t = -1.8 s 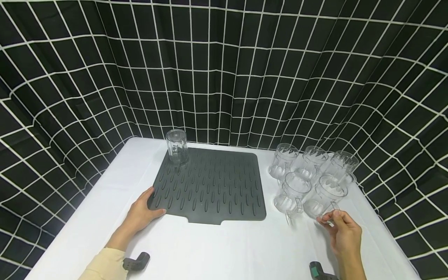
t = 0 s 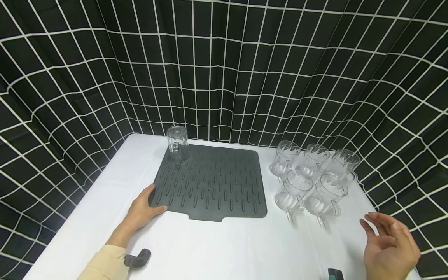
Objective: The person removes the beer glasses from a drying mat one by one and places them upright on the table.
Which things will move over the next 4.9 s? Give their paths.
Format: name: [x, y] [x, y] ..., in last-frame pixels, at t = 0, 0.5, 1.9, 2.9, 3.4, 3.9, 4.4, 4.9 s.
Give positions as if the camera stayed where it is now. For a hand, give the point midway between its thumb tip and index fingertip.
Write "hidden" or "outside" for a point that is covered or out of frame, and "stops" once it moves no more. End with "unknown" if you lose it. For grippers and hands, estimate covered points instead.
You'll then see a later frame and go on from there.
right hand: [389, 217] [398, 216] [266, 162] [223, 152] [205, 148] [193, 149] [184, 148] [177, 151]

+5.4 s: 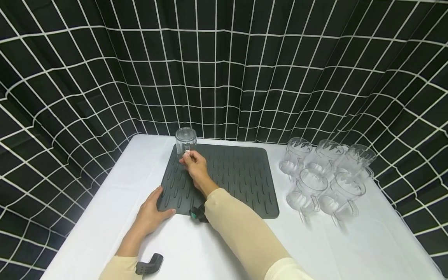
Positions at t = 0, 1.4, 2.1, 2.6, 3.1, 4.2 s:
clear beer glass with handle: [186, 145] [226, 152] [256, 162] [265, 166] [271, 171] [265, 179]
right hand: [188, 156] [227, 167] [256, 183] [264, 186] [267, 190] [264, 201]

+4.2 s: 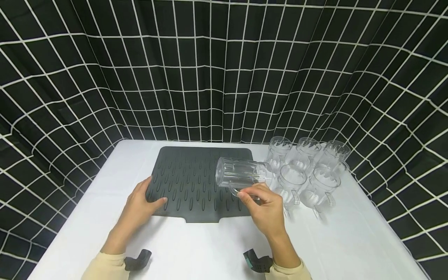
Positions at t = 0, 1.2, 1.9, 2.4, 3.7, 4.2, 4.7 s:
clear beer glass with handle: [244, 175] [235, 181] [229, 174] [231, 170] [225, 171] [225, 173] [229, 172]
left hand: [163, 186] [219, 173] [214, 171] [215, 171] [221, 182] stops
right hand: [244, 196] [236, 202] [253, 186] [248, 190] [246, 187] [240, 192] [239, 195]

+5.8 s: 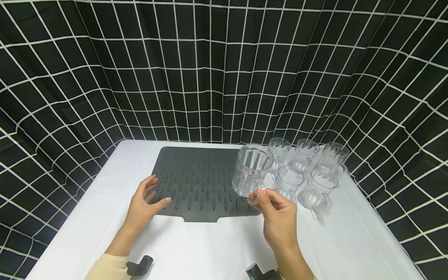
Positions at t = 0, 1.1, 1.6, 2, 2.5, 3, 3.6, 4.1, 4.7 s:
clear beer glass with handle: [251, 170] [305, 168] [334, 173] [355, 176] [376, 183] [364, 189] [351, 193] [348, 195] hidden
left hand: [166, 188] [153, 197] stops
right hand: [261, 194] [322, 192] [350, 194] [372, 196] [393, 200] [381, 206] [367, 208] [362, 208] unknown

